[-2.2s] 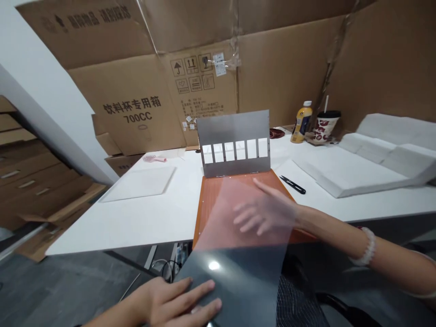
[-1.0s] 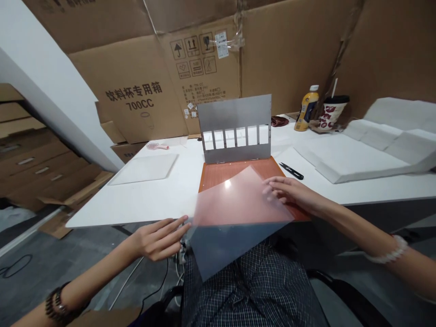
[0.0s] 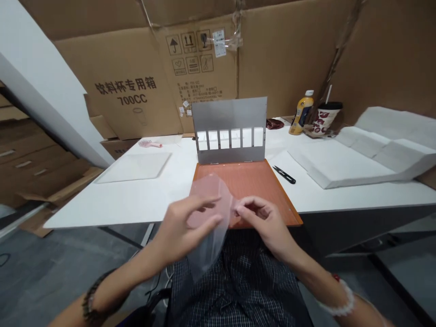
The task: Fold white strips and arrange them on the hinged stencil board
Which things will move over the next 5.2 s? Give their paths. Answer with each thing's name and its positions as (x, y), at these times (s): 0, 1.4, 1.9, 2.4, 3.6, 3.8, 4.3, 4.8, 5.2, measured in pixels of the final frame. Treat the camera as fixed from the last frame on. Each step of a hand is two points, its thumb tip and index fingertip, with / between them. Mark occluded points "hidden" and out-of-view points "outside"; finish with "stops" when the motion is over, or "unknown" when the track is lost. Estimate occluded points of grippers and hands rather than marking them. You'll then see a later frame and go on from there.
wide translucent plastic sheet: (210, 223) (197, 203) (194, 203) (212, 187) (210, 195) stops
medium translucent plastic sheet: hidden hidden hidden hidden (237, 253) (250, 199) (257, 214) (256, 159) (247, 189)
left hand: (214, 209)/(217, 194) (177, 199)/(185, 206) (159, 165)/(165, 168) (205, 163)/(200, 160) (241, 213)/(241, 194) (279, 240)/(277, 210) (249, 201)/(257, 205) (244, 144)/(243, 146) (250, 166)/(246, 159)
right hand: (238, 208)/(238, 213) (218, 241)/(208, 244) unknown

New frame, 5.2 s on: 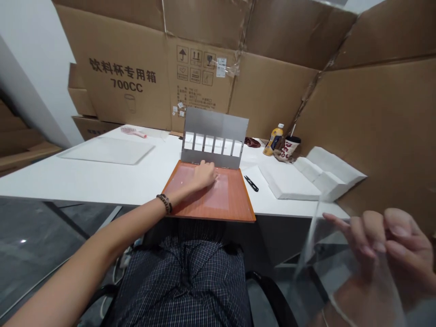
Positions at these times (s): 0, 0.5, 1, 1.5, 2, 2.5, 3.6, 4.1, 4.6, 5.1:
narrow translucent plastic strip: hidden (231, 228) (183, 218) (213, 220) (217, 218) (217, 220) (216, 240) (195, 260) (182, 273) (173, 296)
clear protective film: (344, 268) (327, 284) hidden hidden hidden hidden hidden hidden hidden hidden
left hand: (224, 170)/(222, 165) (247, 207)/(238, 214) (201, 205)/(197, 208) (223, 218)/(229, 210) (221, 214)/(229, 208) (225, 215)/(230, 209) (226, 226)/(233, 220) (203, 248)/(210, 241) (189, 256)/(198, 255) (186, 263)/(196, 264)
right hand: (381, 240)/(398, 240) (348, 272)/(335, 257) (229, 219)/(227, 218) (225, 212)/(224, 219) (226, 213)/(225, 217) (228, 211)/(227, 218) (232, 224)/(231, 227) (209, 243)/(210, 252) (198, 263)/(193, 269) (198, 272)/(191, 278)

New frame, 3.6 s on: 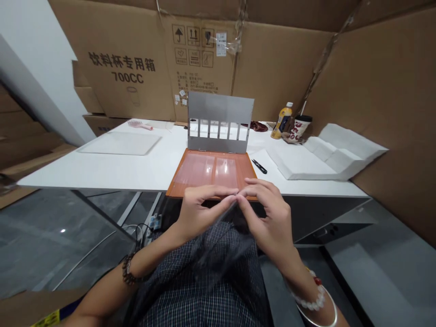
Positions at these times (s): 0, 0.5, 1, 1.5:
narrow translucent plastic strip: (225, 211) (206, 227) (195, 237) (188, 254)
left hand: (234, 199)/(240, 193) (213, 217)/(218, 211) (200, 224)/(208, 222) (197, 229)/(207, 229)
right hand: (239, 196)/(238, 199) (218, 212)/(219, 220) (209, 227)/(204, 233) (209, 235)/(203, 240)

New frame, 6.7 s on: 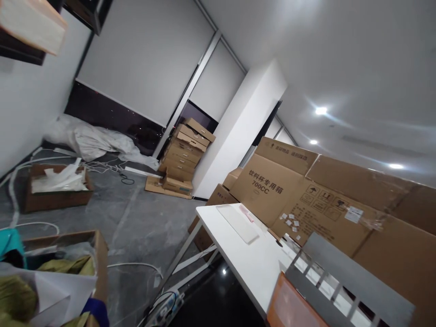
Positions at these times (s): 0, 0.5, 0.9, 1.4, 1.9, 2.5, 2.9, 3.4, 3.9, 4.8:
wide translucent plastic sheet: (290, 309) (290, 309) (290, 309) (295, 304) (299, 311) (320, 309) (319, 304) (335, 296) (341, 303) (355, 262)

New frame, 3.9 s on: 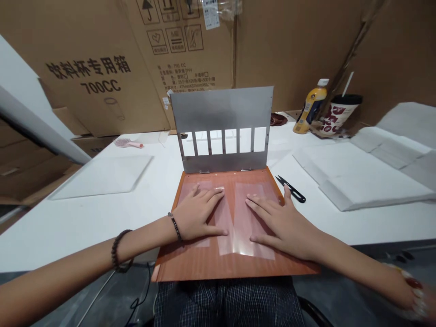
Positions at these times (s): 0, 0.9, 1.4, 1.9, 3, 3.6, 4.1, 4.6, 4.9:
wide translucent plastic sheet: (203, 218) (176, 151) stops
medium translucent plastic sheet: (253, 223) (264, 218) (268, 222) (224, 166) stops
small white card: hidden hidden hidden hidden hidden (268, 77) (214, 68) (212, 114) (212, 112)
left hand: (230, 237)/(226, 195) (249, 234)/(239, 188) (245, 235)/(242, 188) (253, 233)/(248, 189) unknown
right hand: (250, 238)/(243, 203) (252, 228)/(244, 186) (262, 235)/(247, 191) (284, 235)/(267, 188) unknown

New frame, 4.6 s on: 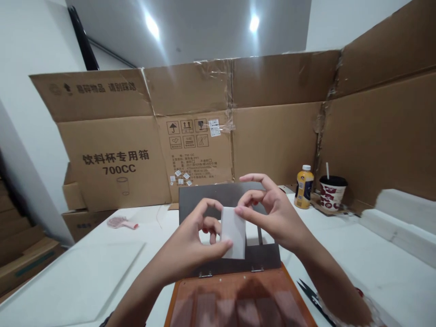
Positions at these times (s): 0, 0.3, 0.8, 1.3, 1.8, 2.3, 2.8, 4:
small white card: (233, 233) (231, 223) (230, 217) (231, 216) (225, 210) (225, 211) (226, 214) (227, 243)
left hand: (231, 241)/(225, 218) (233, 231)/(226, 235) (230, 224)/(222, 222) (221, 209)/(219, 195) (221, 210)/(212, 207) (222, 209)/(215, 207) (223, 210)/(202, 207) (230, 241)/(212, 231)
right hand: (235, 207)/(239, 181) (240, 199)/(241, 199) (233, 231)/(246, 232) (244, 205)/(237, 211) (246, 196)/(245, 201) (234, 206)/(237, 210) (227, 217)/(241, 223) (264, 205)/(273, 218)

